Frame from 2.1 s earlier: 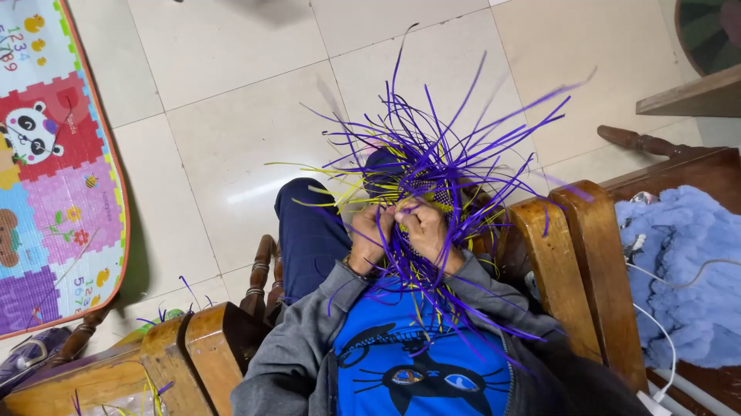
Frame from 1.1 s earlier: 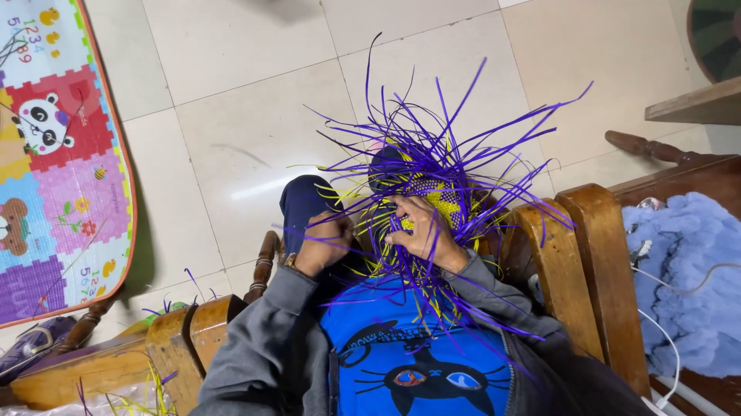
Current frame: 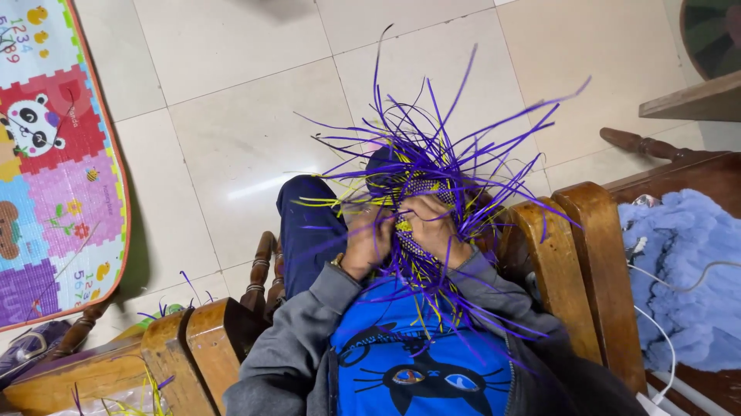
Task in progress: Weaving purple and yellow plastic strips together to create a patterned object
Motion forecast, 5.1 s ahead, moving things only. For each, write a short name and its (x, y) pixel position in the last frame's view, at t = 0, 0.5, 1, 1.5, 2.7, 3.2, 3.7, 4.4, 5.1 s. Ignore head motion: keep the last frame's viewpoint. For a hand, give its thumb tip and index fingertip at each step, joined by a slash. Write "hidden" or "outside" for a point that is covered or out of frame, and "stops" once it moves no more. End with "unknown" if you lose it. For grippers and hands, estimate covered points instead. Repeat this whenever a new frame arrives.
right hand: (408, 209)/(401, 208) (394, 212)/(402, 215) (407, 213)/(401, 213) (398, 211)/(396, 207) (368, 264)/(374, 266) (401, 213)/(396, 208) (393, 207)/(390, 208) (400, 208)/(400, 209) (396, 202)/(390, 205)

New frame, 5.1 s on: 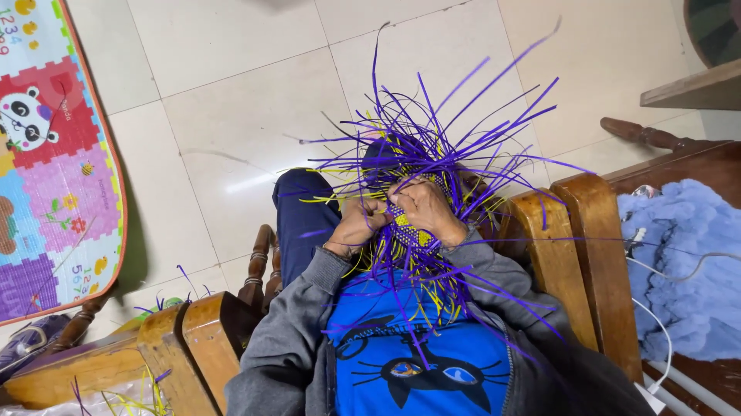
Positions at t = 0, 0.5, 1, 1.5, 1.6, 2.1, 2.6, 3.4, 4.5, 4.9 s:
left hand: (391, 217)/(391, 215) (394, 219)/(391, 215) (396, 221)/(391, 219) (384, 201)/(390, 207) (385, 202)/(389, 204) (387, 200)/(390, 207) (399, 217)/(398, 216) (403, 222)/(395, 218) (400, 214)/(399, 210) (397, 213)/(398, 215)

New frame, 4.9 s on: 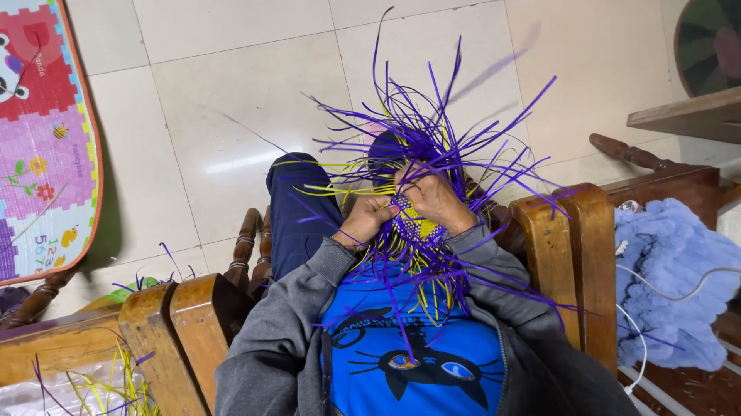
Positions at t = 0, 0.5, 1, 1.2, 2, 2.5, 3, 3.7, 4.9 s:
left hand: (400, 208)/(401, 210) (402, 208)/(403, 210) (401, 206)/(400, 213) (401, 205)/(399, 214) (402, 206)/(401, 210) (404, 200)/(395, 189) (400, 197)/(401, 182) (393, 198)/(392, 194) (386, 194)/(391, 199)
right hand: (403, 180)/(399, 187) (404, 177)/(406, 183) (397, 181)/(399, 190) (394, 179)/(393, 186) (394, 179)/(392, 183) (406, 186)/(405, 191) (397, 190)/(397, 188) (356, 268)/(356, 266) (396, 191)/(388, 180)

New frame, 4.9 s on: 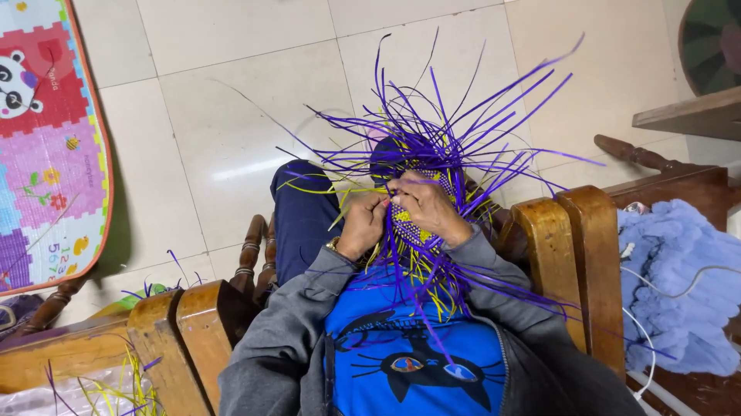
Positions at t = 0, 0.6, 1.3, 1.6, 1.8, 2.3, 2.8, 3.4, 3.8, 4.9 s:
left hand: (386, 199)/(392, 204) (399, 209)/(396, 210) (397, 204)/(401, 203) (394, 201)/(400, 202) (397, 203)/(398, 205) (396, 192)/(396, 196) (395, 196)/(400, 194) (399, 200)/(403, 203) (404, 210)/(402, 213) (399, 203)/(399, 196)
right hand: (396, 196)/(387, 185) (405, 193)/(400, 196) (407, 201)/(404, 186) (416, 207)/(403, 213) (418, 205)/(401, 199) (376, 247)/(374, 245) (409, 201)/(398, 189) (406, 214)/(402, 215) (409, 193)/(404, 195) (410, 211)/(395, 203)

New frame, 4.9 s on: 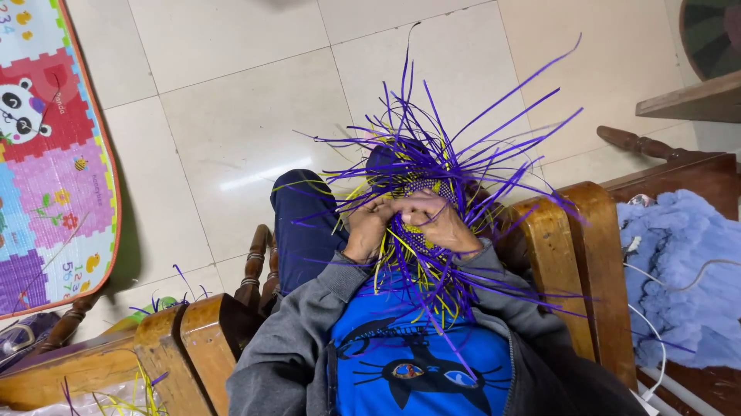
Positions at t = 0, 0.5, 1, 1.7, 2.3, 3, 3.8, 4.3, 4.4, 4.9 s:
left hand: (396, 207)/(396, 200) (400, 206)/(403, 200) (406, 203)/(395, 207) (396, 200)/(400, 201) (401, 206)/(400, 210) (409, 205)/(408, 204) (406, 201)/(406, 201) (404, 191)/(396, 201) (398, 192)/(397, 201) (400, 204)/(406, 199)
right hand: (405, 215)/(391, 208) (408, 211)/(398, 197) (371, 288)/(357, 272) (400, 195)/(399, 194) (413, 194)/(407, 197) (411, 217)/(408, 220) (411, 204)/(406, 199) (400, 311)/(372, 277) (423, 262)/(397, 237) (410, 200)/(404, 196)

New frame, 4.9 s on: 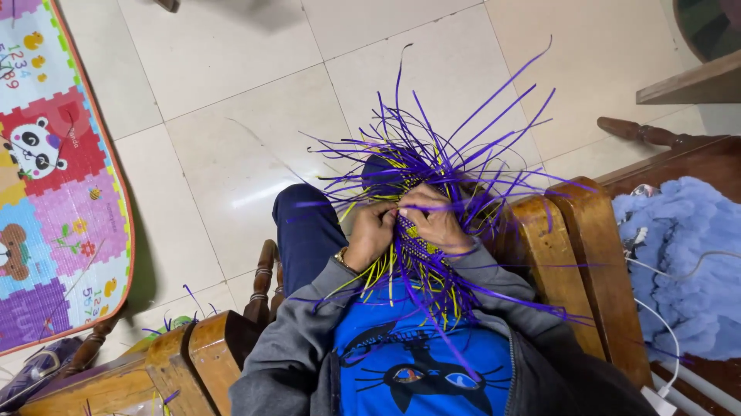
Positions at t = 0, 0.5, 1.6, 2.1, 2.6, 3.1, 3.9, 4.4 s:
right hand: (403, 207)/(396, 203) (410, 203)/(407, 204) (406, 217)/(401, 216) (412, 216)/(410, 216) (410, 210)/(403, 209) stops

